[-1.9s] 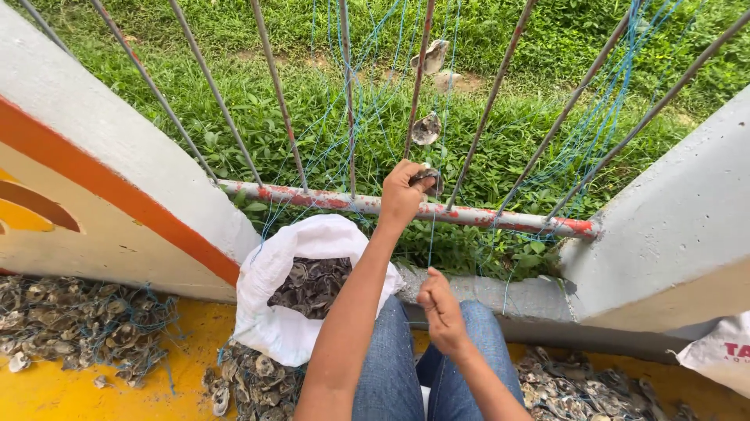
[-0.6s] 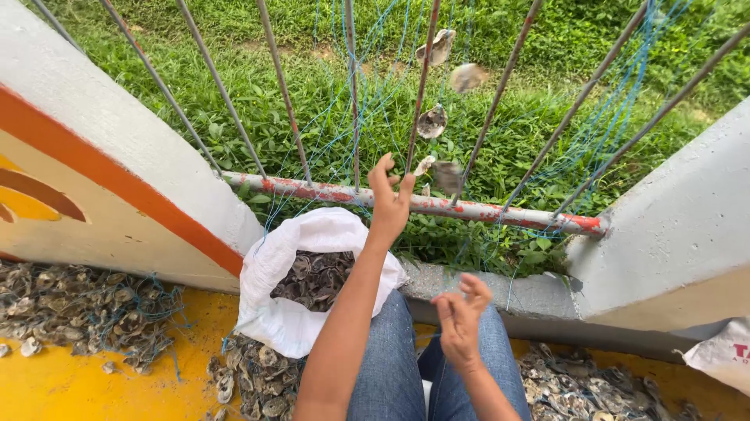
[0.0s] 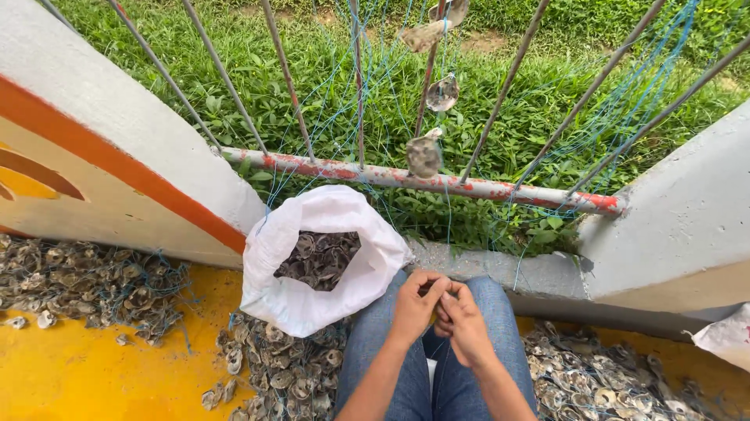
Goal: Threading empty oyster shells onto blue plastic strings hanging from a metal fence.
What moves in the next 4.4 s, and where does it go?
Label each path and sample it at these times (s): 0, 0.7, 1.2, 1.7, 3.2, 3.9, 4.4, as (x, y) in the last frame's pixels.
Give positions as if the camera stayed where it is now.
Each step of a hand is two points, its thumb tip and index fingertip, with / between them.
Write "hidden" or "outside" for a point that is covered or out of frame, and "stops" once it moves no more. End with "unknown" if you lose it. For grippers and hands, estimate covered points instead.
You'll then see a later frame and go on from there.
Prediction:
oval mottled oyster shell: hidden hidden hidden hidden (384, 283) (416, 295) (438, 306)
blue plastic string: (448, 222) (449, 236) (455, 231) (465, 230) (480, 215) (482, 213) (466, 213)
left hand: (444, 283)/(443, 281) (353, 265)/(356, 261) (299, 224)/(289, 211) (319, 232)/(316, 212) (367, 263)/(403, 269) (409, 283)/(435, 279) (431, 297)/(439, 292)
right hand: (446, 293)/(440, 289) (452, 304)/(446, 304) (448, 306)/(441, 311) (450, 312)/(443, 317) (463, 293)/(456, 285) (457, 291)/(455, 281) (447, 294)/(443, 289)

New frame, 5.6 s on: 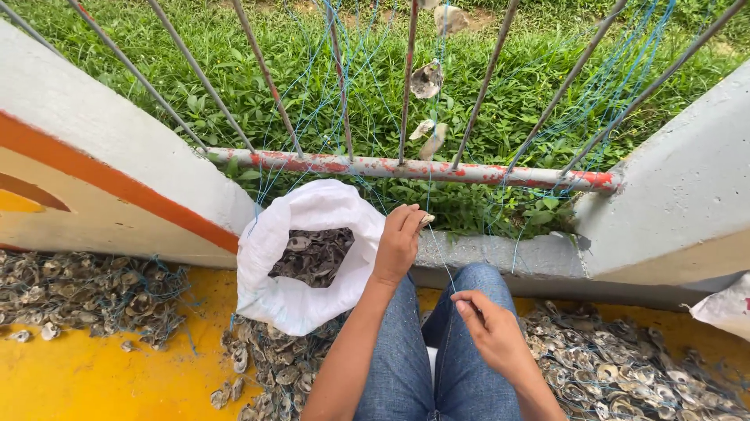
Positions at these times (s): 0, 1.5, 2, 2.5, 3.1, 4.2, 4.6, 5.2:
oval mottled oyster shell: (423, 220) (412, 222) (415, 226) (421, 236) (405, 227) (365, 174) stops
white sack of shells: (312, 255) (312, 255) (312, 255) (312, 255) (312, 255) (309, 252) (295, 242) (307, 246)
blue plastic string: (439, 251) (415, 192) (416, 251) (425, 206) (404, 258) (366, 184) (366, 184) (355, 193)
left hand: (420, 225)/(422, 212) (424, 226)/(421, 216) (421, 225)/(424, 216) (428, 230)/(440, 217) (421, 216)/(419, 213) (328, 300)/(331, 282) (255, 249)/(238, 225) (272, 232)/(265, 224)
right hand: (461, 305)/(458, 296) (454, 228)/(446, 218) (451, 310)/(435, 288) (445, 300)/(435, 285) (429, 303)/(426, 295) (398, 277)/(407, 272) (390, 246)/(400, 250) (407, 265)/(412, 264)

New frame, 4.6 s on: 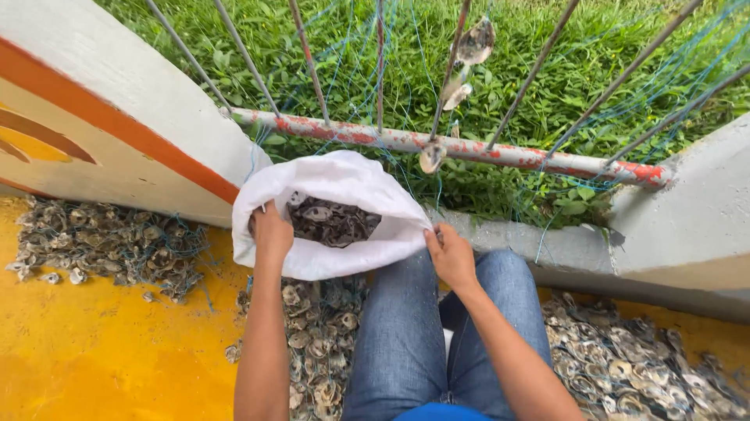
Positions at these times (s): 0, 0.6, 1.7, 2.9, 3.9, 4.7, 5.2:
rounded pale oyster shell: hidden hidden hidden (393, 272) (416, 293) (435, 291) (437, 293)
blue plastic string: (439, 193) (447, 188) (439, 203) (433, 252) hidden (485, 244) (493, 239)
left hand: (284, 218)/(269, 192) (300, 201)/(294, 192) (327, 206)/(311, 217) (385, 265)/(391, 255) (403, 287)/(423, 275) (432, 293)/(430, 272) (438, 294)/(434, 282)
right hand: (425, 232)/(433, 236) (442, 254)/(446, 253) (454, 253)/(440, 260) (449, 272)/(445, 264) (459, 281)/(455, 274) (457, 274)/(454, 267) (455, 274)/(455, 265)

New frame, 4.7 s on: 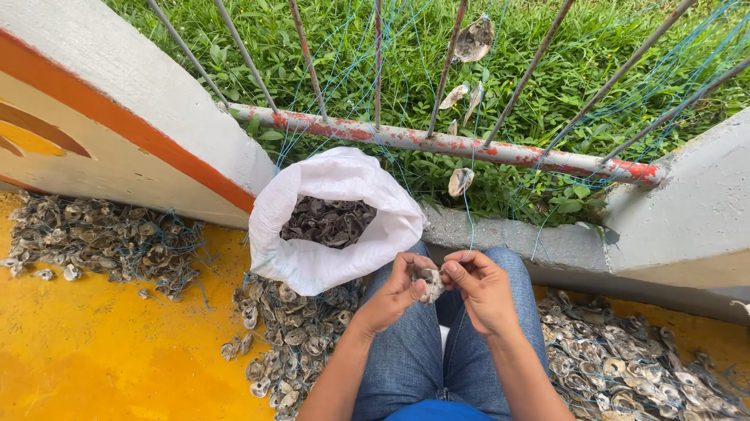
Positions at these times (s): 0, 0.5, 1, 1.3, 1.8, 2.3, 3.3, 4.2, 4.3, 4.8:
rounded pale oyster shell: (429, 284) (431, 286) (430, 279) (438, 285) (450, 287) (450, 291) (452, 294) (459, 291) (455, 292) (448, 266)
blue plastic string: (470, 222) (461, 221) (462, 219) (452, 221) (447, 231) (451, 242) (456, 240) (442, 227) (442, 228) (455, 231)
left hand: (425, 286)/(424, 265) (432, 287)/(427, 275) (428, 275)/(428, 272) (433, 264)/(437, 264) (450, 271)/(449, 262) (452, 273)/(451, 263) (452, 273)/(453, 280) (442, 258)/(442, 259) (444, 258)/(443, 260) (437, 263)/(439, 257)
right hand: (451, 266)/(448, 260) (449, 267)/(449, 258) (453, 262)/(454, 245) (453, 264)/(455, 250) (457, 275)/(456, 267) (461, 278)/(461, 271) (463, 292)/(463, 280) (466, 284)/(468, 285) (463, 283)/(465, 285) (456, 276)/(457, 271)

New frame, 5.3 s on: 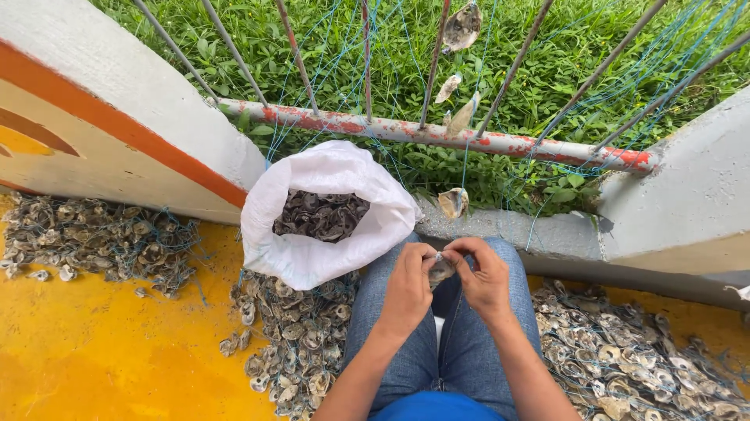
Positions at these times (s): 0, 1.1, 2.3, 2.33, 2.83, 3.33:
rounded pale oyster shell: (441, 270) (416, 283) (424, 296) (424, 297) (459, 226) (440, 201)
blue plastic string: (450, 232) (471, 189) (506, 191) (506, 188) (494, 145) (474, 102)
left hand: (430, 261)/(429, 253) (428, 254)/(426, 254) (445, 276)/(450, 270) (445, 276)/(451, 270) (419, 296)/(427, 289) (383, 234)/(385, 220)
right hand: (446, 254)/(452, 243) (458, 258)/(456, 251) (468, 266)/(476, 267) (467, 266)/(476, 265) (468, 209)/(474, 209) (472, 174)/(460, 159)

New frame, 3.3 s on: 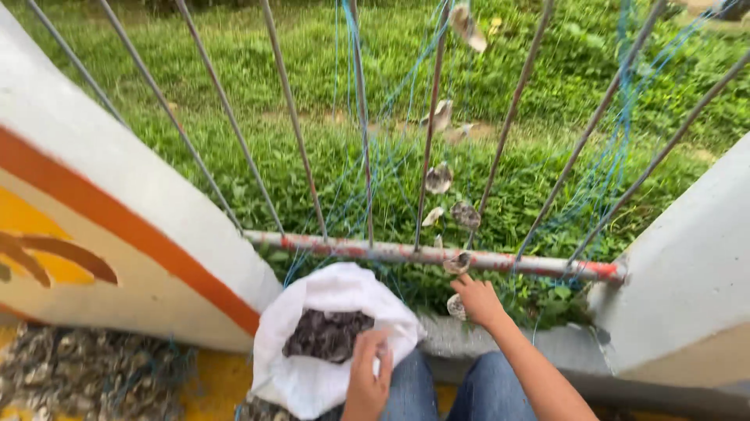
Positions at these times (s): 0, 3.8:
left hand: (390, 352)/(391, 338) outside
right hand: (466, 300)/(454, 286) (494, 355)/(484, 351)

